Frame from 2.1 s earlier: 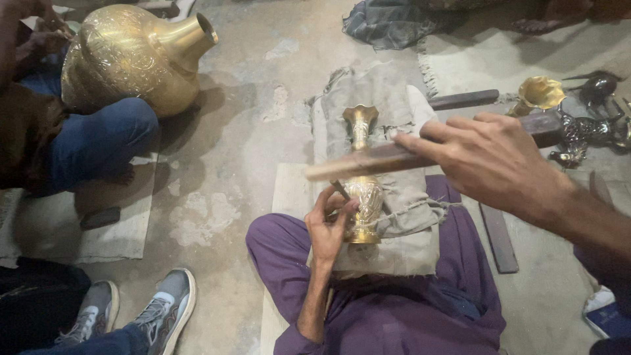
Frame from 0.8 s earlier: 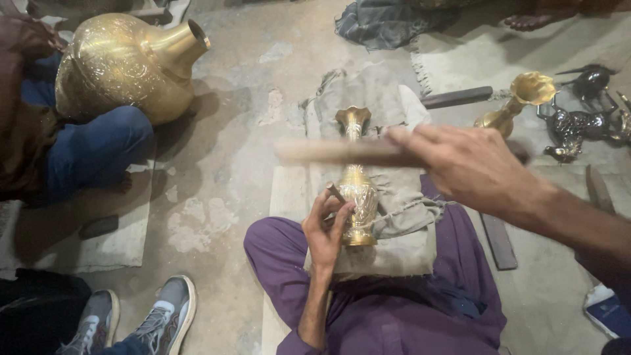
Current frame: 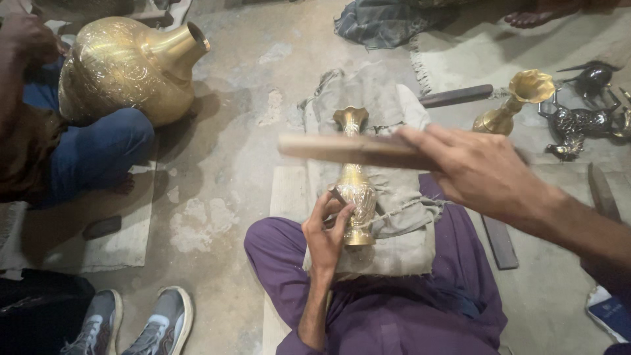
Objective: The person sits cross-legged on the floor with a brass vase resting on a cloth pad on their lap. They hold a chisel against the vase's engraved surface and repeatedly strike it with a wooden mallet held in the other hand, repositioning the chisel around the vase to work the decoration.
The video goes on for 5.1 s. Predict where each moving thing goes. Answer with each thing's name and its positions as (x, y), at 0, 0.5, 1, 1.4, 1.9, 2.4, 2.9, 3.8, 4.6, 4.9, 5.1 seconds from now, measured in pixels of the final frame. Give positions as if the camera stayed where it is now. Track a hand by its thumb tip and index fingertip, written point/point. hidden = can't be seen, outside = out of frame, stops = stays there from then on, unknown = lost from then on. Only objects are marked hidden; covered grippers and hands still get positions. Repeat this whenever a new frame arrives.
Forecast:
wooden mallet stick: (399, 153) (405, 159) (419, 167) (425, 170) (419, 167) (434, 170) (378, 228) (414, 211) (438, 176) (459, 183) (455, 181)
small metal chisel: (339, 197) (341, 200) (342, 202) (342, 203) (344, 206) (346, 208) (296, 202) (331, 189) (371, 190) stops
left hand: (350, 207)/(336, 189) (352, 210)/(340, 193) (354, 213)/(341, 194) (354, 214)/(342, 196) (356, 216)/(346, 197) (356, 216)/(349, 199) (313, 205)/(293, 193) (339, 199)/(333, 179) (362, 205)/(375, 180) stops
right hand: (430, 165)/(401, 137) (430, 173)/(409, 137) (437, 175)/(410, 144) (443, 177)/(412, 152) (451, 179)/(427, 154) (454, 185)/(438, 154) (399, 254)/(388, 225) (392, 234)/(397, 218) (449, 211)/(456, 171) (458, 204)/(453, 167) (459, 200)/(455, 165)

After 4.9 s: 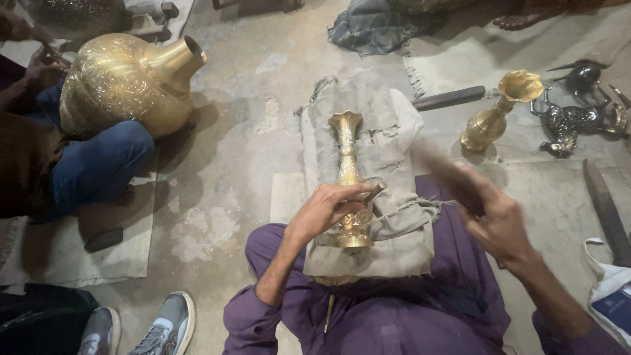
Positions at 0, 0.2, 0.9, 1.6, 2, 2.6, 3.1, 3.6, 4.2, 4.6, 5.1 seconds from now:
wooden mallet stick: (457, 183) (453, 182) (462, 190) (459, 190) (458, 190) (469, 177) (460, 185) (459, 188) (465, 185) (453, 253) (451, 288)
small metal chisel: (372, 194) (372, 193) (371, 194) (370, 198) (367, 198) (365, 205) (366, 205) (367, 207) (360, 210) (297, 208) (246, 210)
left hand: (364, 211)/(375, 185) (363, 209)/(375, 184) (361, 210)/(368, 187) (360, 213)/(368, 188) (358, 214)/(365, 191) (359, 217)/(365, 195) (359, 219)/(367, 196) (359, 218)/(366, 198) (357, 220)/(361, 200) (310, 212)/(296, 196) (248, 198)/(250, 204)
right hand: (458, 205)/(450, 168) (458, 201)/(453, 166) (470, 201)/(455, 173) (461, 201)/(455, 172) (470, 202)/(455, 175) (466, 200)/(459, 167) (470, 193)/(460, 171) (475, 195)/(467, 171) (468, 205)/(455, 171) (483, 268)/(442, 236) (477, 297)/(446, 270)

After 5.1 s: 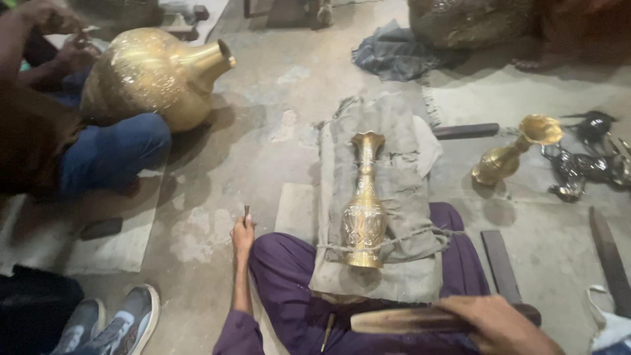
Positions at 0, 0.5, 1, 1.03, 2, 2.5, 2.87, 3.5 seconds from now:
wooden mallet stick: (444, 319) (472, 252) (423, 213) (422, 213) (453, 226) (455, 226) (448, 223) (470, 215)
small metal chisel: (246, 215) (323, 214) (324, 215) (323, 215) (369, 176) (386, 199) stops
left hand: (250, 203)/(251, 209) (331, 218)/(321, 198) (334, 226)/(316, 199) (333, 225)/(315, 199) (364, 195)/(372, 173) (371, 212)/(391, 194) stops
right hand: (470, 332)/(441, 300) (410, 278)/(421, 264) (413, 269)/(418, 244) (412, 269)/(418, 244) (436, 260)/(450, 230) (444, 264)/(463, 236) (442, 262)/(459, 232) (461, 255)/(472, 214)

